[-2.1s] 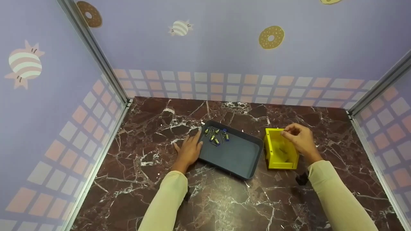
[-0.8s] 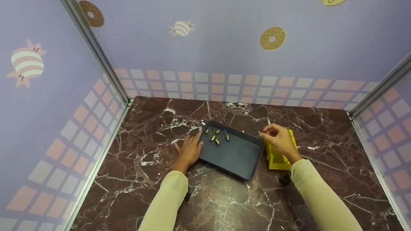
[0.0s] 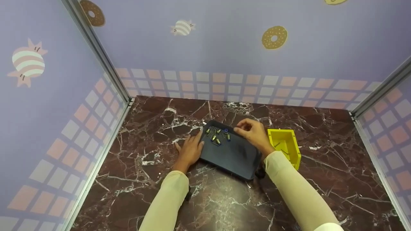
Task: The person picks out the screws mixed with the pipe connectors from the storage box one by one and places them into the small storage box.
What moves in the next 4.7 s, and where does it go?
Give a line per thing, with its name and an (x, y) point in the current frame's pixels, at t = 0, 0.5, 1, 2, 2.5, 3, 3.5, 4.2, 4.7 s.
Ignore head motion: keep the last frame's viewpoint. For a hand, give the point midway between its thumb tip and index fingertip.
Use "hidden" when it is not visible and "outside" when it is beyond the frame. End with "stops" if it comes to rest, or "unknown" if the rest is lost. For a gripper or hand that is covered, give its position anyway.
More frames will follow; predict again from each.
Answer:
small dark metal screw: (224, 137) (224, 137) hidden hidden (224, 142) (224, 142) (224, 139) (229, 132) (245, 130)
right hand: (233, 126) (226, 129) (222, 133) (221, 138) (223, 140) (223, 140) (224, 137) (229, 131) (244, 126)

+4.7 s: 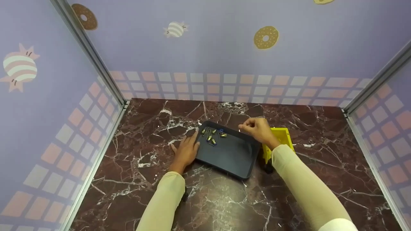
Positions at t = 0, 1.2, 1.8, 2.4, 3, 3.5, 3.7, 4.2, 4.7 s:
small dark metal screw: (240, 129) (274, 129) (274, 130) (275, 130) hidden hidden hidden hidden hidden
right hand: (239, 125) (273, 127) (273, 128) (274, 128) (271, 128) (262, 127) (258, 127) (246, 126) (231, 126)

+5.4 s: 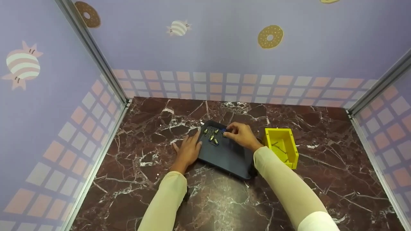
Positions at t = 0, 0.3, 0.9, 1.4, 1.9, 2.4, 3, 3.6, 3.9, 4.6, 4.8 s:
right hand: (223, 129) (221, 131) (217, 133) (216, 133) (217, 134) (218, 135) (221, 138) (220, 136) stops

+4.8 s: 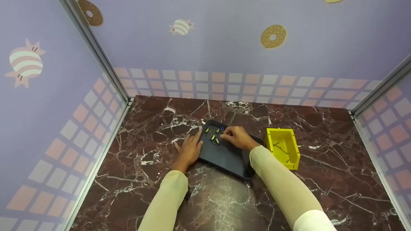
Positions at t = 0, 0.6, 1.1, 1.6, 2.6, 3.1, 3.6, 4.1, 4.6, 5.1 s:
small dark metal screw: (222, 136) (230, 130) (249, 128) (264, 128) (274, 129) (277, 130) (278, 130) hidden hidden hidden
right hand: (220, 135) (229, 129) (248, 126) (264, 127) (273, 127) (276, 128) (277, 128) (277, 128) (277, 129) (272, 128)

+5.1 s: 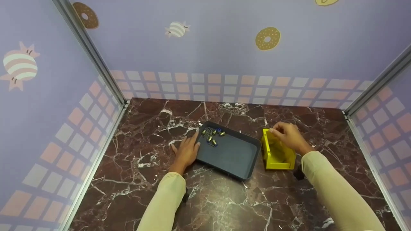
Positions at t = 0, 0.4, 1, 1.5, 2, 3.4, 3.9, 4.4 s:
right hand: (268, 129) (253, 127) (231, 130) (219, 133) (211, 137) (210, 143) (211, 143) (214, 141)

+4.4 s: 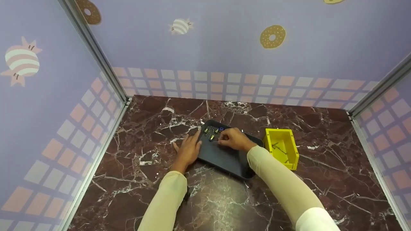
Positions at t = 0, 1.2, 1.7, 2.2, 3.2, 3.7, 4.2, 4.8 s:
small dark metal screw: (218, 142) (244, 130) (262, 128) (274, 131) (277, 132) hidden hidden hidden
right hand: (216, 140) (246, 129) (262, 127) (272, 129) (276, 130) (276, 130) (275, 130) (260, 129)

